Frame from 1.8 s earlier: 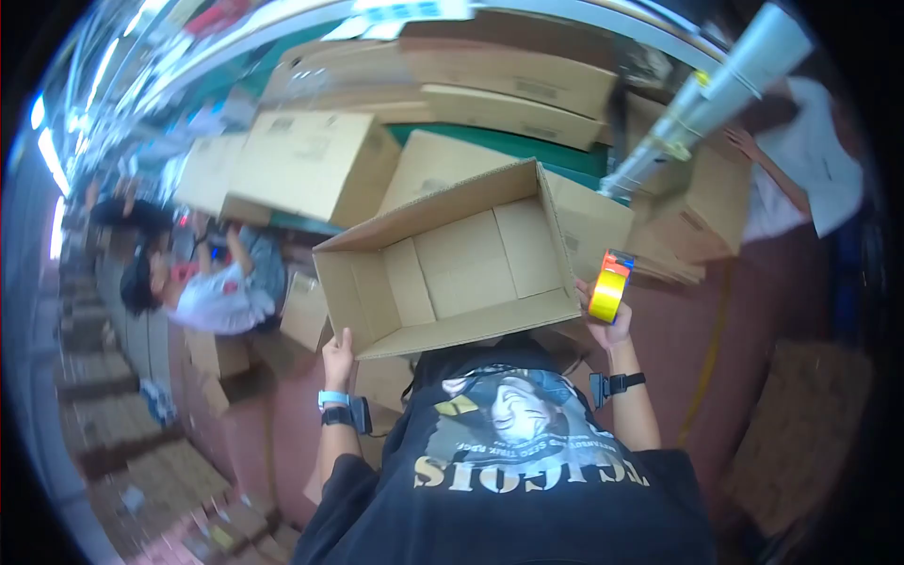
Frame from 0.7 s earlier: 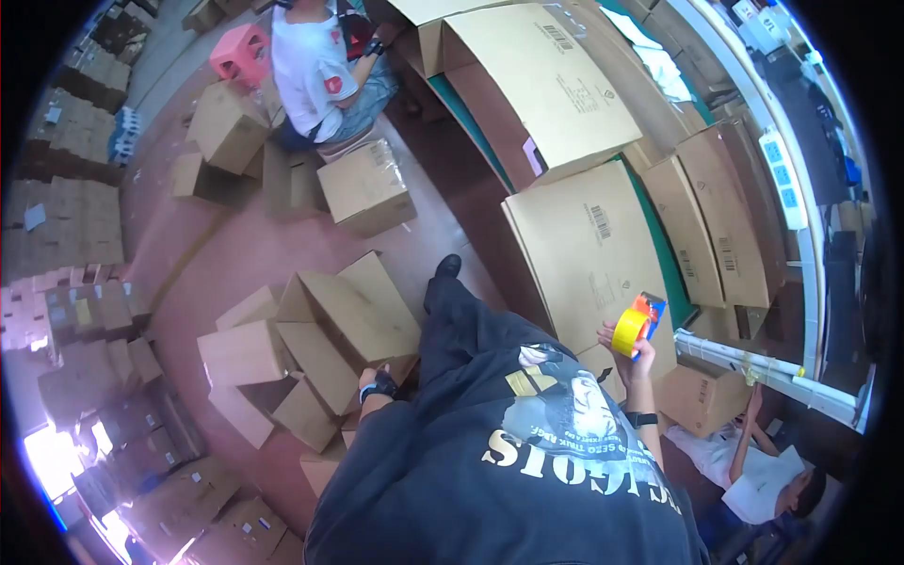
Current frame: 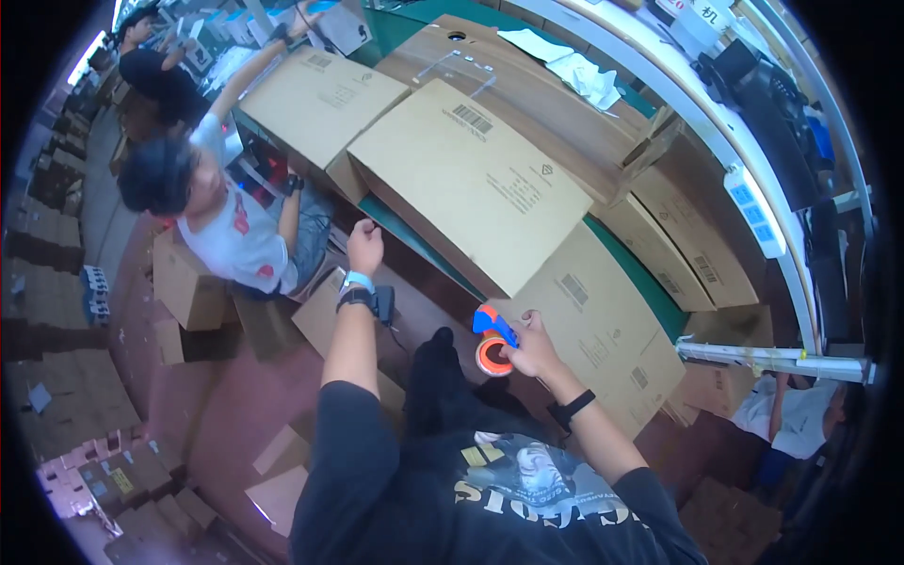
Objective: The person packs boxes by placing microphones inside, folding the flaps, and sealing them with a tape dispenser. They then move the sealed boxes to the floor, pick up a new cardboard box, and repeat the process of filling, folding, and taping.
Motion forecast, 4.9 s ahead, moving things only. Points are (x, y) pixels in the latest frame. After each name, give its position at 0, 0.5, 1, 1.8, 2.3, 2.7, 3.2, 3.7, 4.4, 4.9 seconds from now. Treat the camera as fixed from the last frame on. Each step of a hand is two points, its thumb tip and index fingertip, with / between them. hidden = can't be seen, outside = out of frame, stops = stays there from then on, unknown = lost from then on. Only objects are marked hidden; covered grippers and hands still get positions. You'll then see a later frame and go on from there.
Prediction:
orange and blue tape dispenser: (494, 342) (474, 287) (580, 215) (688, 383) (665, 389) (687, 381) (643, 373) (662, 327) (600, 323) (603, 321)
cardboard carton of boxed microphones: (470, 184) (460, 176) (482, 160) (610, 328) (614, 343) (631, 329) (630, 338) (626, 333) (607, 316) (607, 316)
left hand: (379, 226)/(373, 219) (365, 168)/(358, 160) (402, 73)/(393, 82) (568, 234)/(561, 230) (555, 283)/(546, 284) (542, 288)/(528, 265) (571, 368)/(564, 346) (581, 323)/(591, 281) (579, 291)/(571, 295) (579, 292)/(575, 306)
right hand: (502, 349)/(509, 325) (477, 288)/(496, 273) (586, 225)/(585, 232) (693, 400)/(688, 383) (670, 402)/(665, 400) (688, 395)/(687, 375) (652, 381)/(639, 369) (664, 338)/(660, 324) (609, 339)/(617, 324) (611, 340)/(619, 325)

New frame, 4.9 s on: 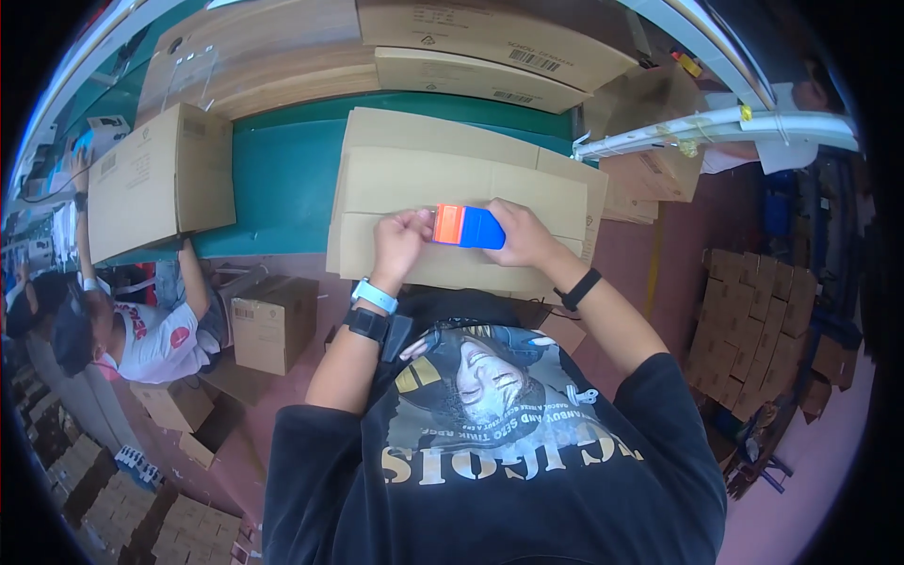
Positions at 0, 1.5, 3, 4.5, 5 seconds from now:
orange and blue tape dispenser: (468, 226) (611, 246) (600, 258) (609, 211) (563, 312)
cardboard carton of boxed microphones: (463, 219) (527, 224) (473, 237) (528, 242) (497, 241)
left hand: (421, 209)/(429, 224) (489, 253)/(497, 203) (593, 275)/(591, 265) (562, 304)/(590, 256) (561, 291)/(582, 274)
right hand: (492, 242)/(491, 221) (620, 263)/(608, 240) (595, 271)/(603, 255) (608, 207)/(609, 200) (558, 326)/(565, 317)

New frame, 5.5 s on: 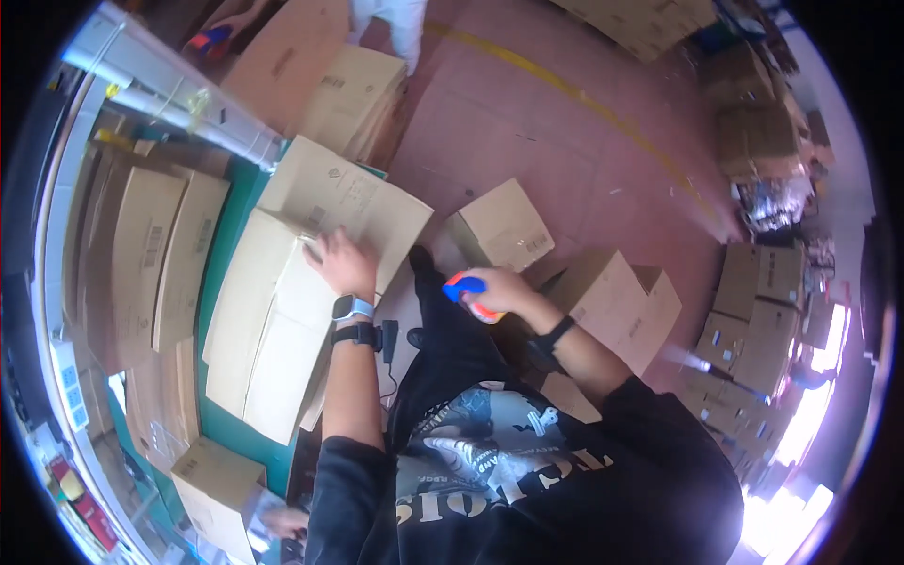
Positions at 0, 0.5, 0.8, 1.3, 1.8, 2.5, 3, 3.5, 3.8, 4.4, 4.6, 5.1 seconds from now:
orange and blue tape dispenser: (473, 295) (251, 211) (302, 227) (406, 274) (287, 204) (433, 242) (463, 240) (430, 220) hidden hidden hidden (540, 305)
cardboard carton of boxed microphones: (282, 325) (298, 343) (299, 339) (321, 329) (319, 327) (317, 325) (331, 325) (321, 264) hidden hidden hidden (323, 317)
left hand: (361, 243)/(347, 234) (379, 396)/(366, 384) (281, 408)/(289, 401) (312, 264)/(262, 281) unknown
right hand: (468, 297)/(464, 276) (259, 205)/(251, 208) (298, 221)/(296, 220) (414, 270)/(393, 248) (276, 207)/(268, 211) (436, 252)/(420, 232) (428, 255)/(428, 249) (377, 216)/(380, 212) (411, 229)/(425, 219) (482, 290)/(481, 283) (518, 308)/(517, 301) (540, 302)/(544, 283)

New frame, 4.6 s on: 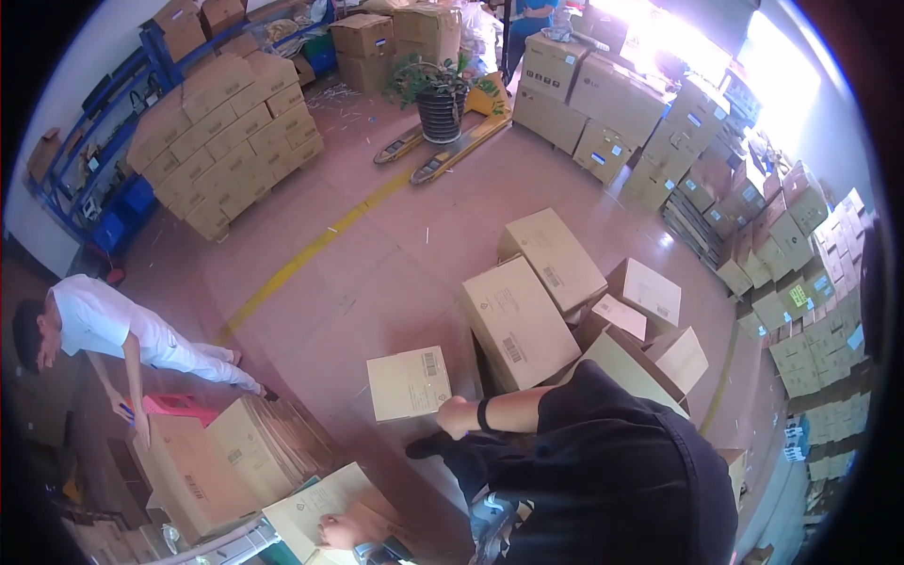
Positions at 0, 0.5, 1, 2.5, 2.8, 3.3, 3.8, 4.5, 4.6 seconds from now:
orange and blue tape dispenser: hidden (459, 423) (336, 564) (370, 554) (360, 458) (366, 300) (383, 309) (403, 355) (406, 353)
cardboard carton of boxed microphones: hidden outside outside outside (373, 520) (325, 367) (358, 363) (363, 380) (363, 380)
left hand: (332, 519)/(332, 518) (318, 559)/(313, 563) outside outside outside (273, 402)/(260, 410) (325, 390)/(310, 396) (358, 414)/(353, 421) (362, 416)/(361, 426)
right hand: (461, 432)/(457, 426) (455, 424)/(441, 412) (349, 564)/(334, 563) (377, 555)/(367, 542) (368, 466)/(366, 453) (367, 310)/(364, 300) (386, 315)/(387, 311) (403, 357)/(404, 356) (407, 355)/(407, 354)

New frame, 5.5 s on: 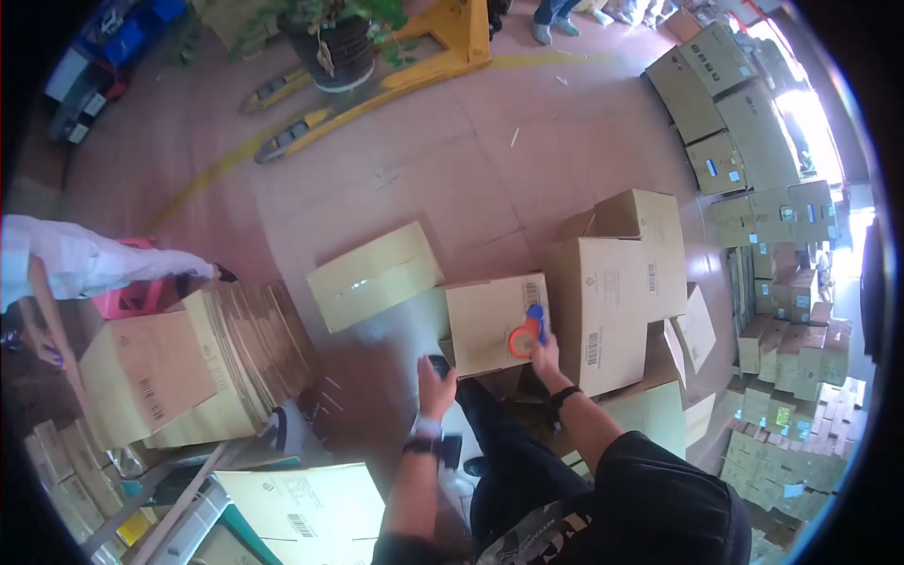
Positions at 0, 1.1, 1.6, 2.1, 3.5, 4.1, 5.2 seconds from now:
orange and blue tape dispenser: (528, 332) outside outside outside outside outside outside
left hand: (451, 372)/(423, 356) outside outside outside outside outside outside
right hand: (526, 341)/(527, 335) outside outside outside outside outside outside

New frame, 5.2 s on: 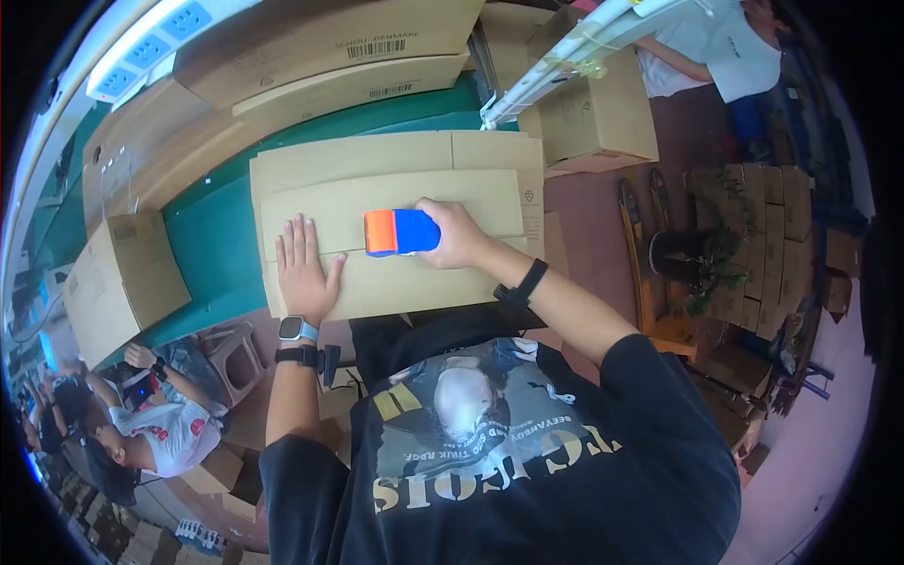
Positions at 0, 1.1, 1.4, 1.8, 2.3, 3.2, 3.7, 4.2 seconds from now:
orange and blue tape dispenser: (400, 232) (404, 253) (352, 256) (356, 255) (369, 256) (572, 236) (557, 228) (513, 235)
cardboard carton of boxed microphones: (393, 243) (384, 246) (376, 249) (369, 247) (402, 240) (448, 235) (448, 228) (461, 232)
left hand: (342, 254)/(309, 217) (338, 246)/(349, 254) (274, 258)/(277, 252) (276, 274)/(264, 254) (312, 287)/(305, 225) (463, 263)/(480, 209) (486, 262)/(503, 246) (476, 260)/(490, 233)
right hand: (411, 246)/(420, 218) (425, 259)/(428, 236) (372, 265)/(374, 241) (375, 264)/(376, 237) (396, 274)/(361, 250) (578, 258)/(573, 235) (521, 245)/(520, 243) (484, 241)/(483, 237)

